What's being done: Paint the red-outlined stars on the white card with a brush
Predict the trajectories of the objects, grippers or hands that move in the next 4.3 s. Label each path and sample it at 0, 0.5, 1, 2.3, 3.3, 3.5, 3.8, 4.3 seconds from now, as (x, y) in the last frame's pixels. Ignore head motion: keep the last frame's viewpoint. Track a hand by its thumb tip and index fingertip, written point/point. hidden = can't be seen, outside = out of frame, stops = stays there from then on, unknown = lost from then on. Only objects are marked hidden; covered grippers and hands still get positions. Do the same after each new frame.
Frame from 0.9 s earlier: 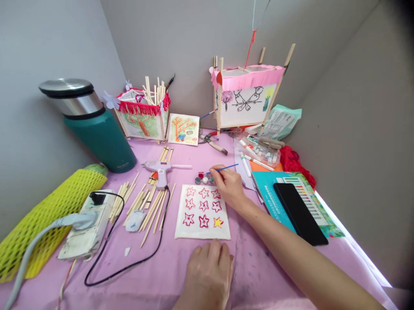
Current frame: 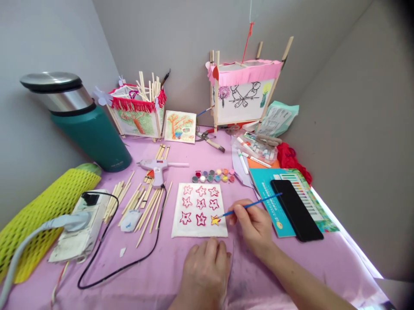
blue paintbrush: (249, 205) (243, 215) (243, 217) (243, 226) (244, 234) (242, 237) (242, 239) (239, 242)
right hand: (237, 206)/(231, 215) (231, 216)/(230, 228) (231, 217)/(230, 229) (230, 223)/(226, 229) (229, 227)/(224, 233) (228, 229)/(224, 233) (227, 231)/(223, 234) (226, 233)/(222, 235)

